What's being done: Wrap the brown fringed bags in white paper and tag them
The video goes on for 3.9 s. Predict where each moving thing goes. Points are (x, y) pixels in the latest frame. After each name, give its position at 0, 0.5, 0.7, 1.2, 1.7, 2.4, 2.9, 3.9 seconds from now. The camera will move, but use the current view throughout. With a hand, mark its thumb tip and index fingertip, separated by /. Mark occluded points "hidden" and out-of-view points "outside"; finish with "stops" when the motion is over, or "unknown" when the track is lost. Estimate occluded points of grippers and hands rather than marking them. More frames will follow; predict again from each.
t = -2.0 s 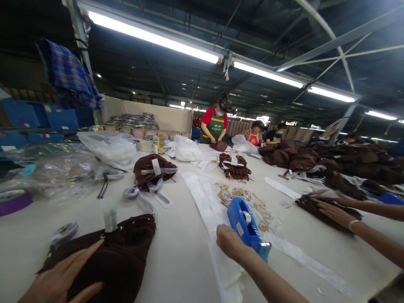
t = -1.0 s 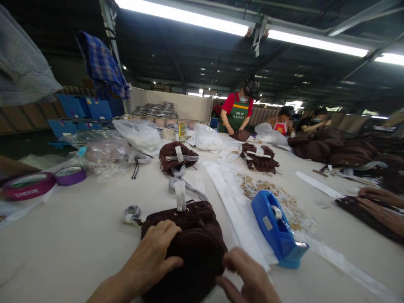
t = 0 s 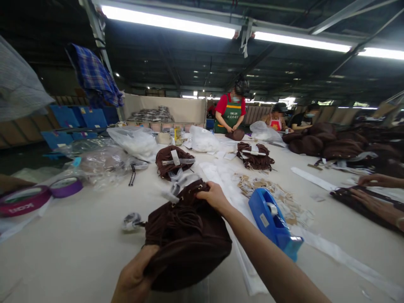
brown fringed bag: (188, 240) (197, 247) (199, 245) (202, 233) (202, 244) (201, 248) (200, 245) (196, 244)
right hand: (198, 198)/(201, 193) (215, 207)/(209, 210) (194, 211)/(193, 232) (204, 223)/(204, 232) (214, 215)/(217, 222) (240, 249)/(234, 235) (232, 248)/(235, 241) (225, 250)/(227, 253)

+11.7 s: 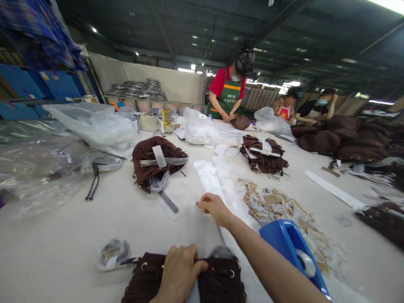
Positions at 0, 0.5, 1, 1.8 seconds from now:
brown fringed bag: (186, 282) outside outside outside
long white paper strip: (199, 229) (204, 243) outside outside
left hand: (199, 257)/(196, 262) (198, 279)/(199, 255) outside/(193, 279) outside
right hand: (195, 204)/(200, 204) (205, 251)/(206, 223) outside outside

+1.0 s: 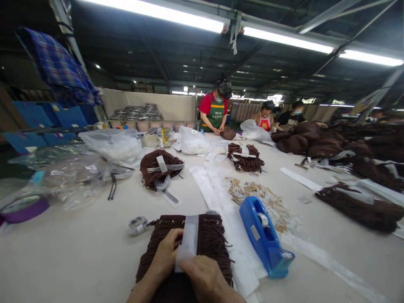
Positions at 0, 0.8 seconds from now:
left hand: (183, 247)/(190, 231) outside/(193, 271)
right hand: (188, 273)/(179, 270) (196, 298)/(185, 280)

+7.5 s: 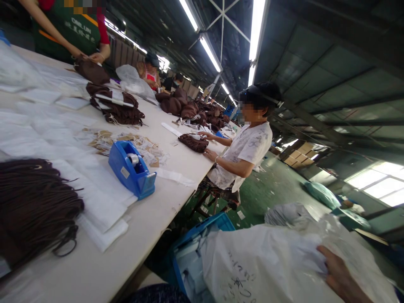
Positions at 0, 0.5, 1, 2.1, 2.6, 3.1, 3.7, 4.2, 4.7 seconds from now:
brown fringed bag: (32, 210) (32, 210) outside outside stops
long white paper strip: (4, 268) (4, 268) outside outside outside outside outside outside outside
folded white paper sheet: (309, 254) (210, 284) outside (19, 249) stops

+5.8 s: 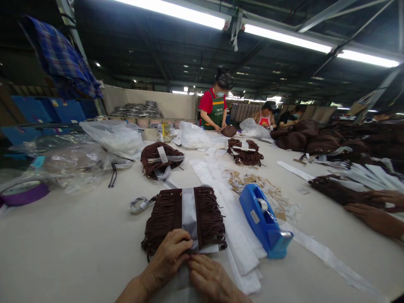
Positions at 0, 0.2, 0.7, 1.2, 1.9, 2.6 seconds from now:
left hand: (184, 250)/(193, 245) (186, 247)/(192, 245) (186, 247)/(193, 244) (188, 248)/(194, 242) (188, 249)/(194, 244) (186, 243)/(189, 232)
right hand: (192, 277)/(187, 277) (197, 282)/(191, 284) (216, 291)/(200, 275) (199, 286)/(191, 294) (194, 295)/(188, 302) (190, 224)/(192, 231)

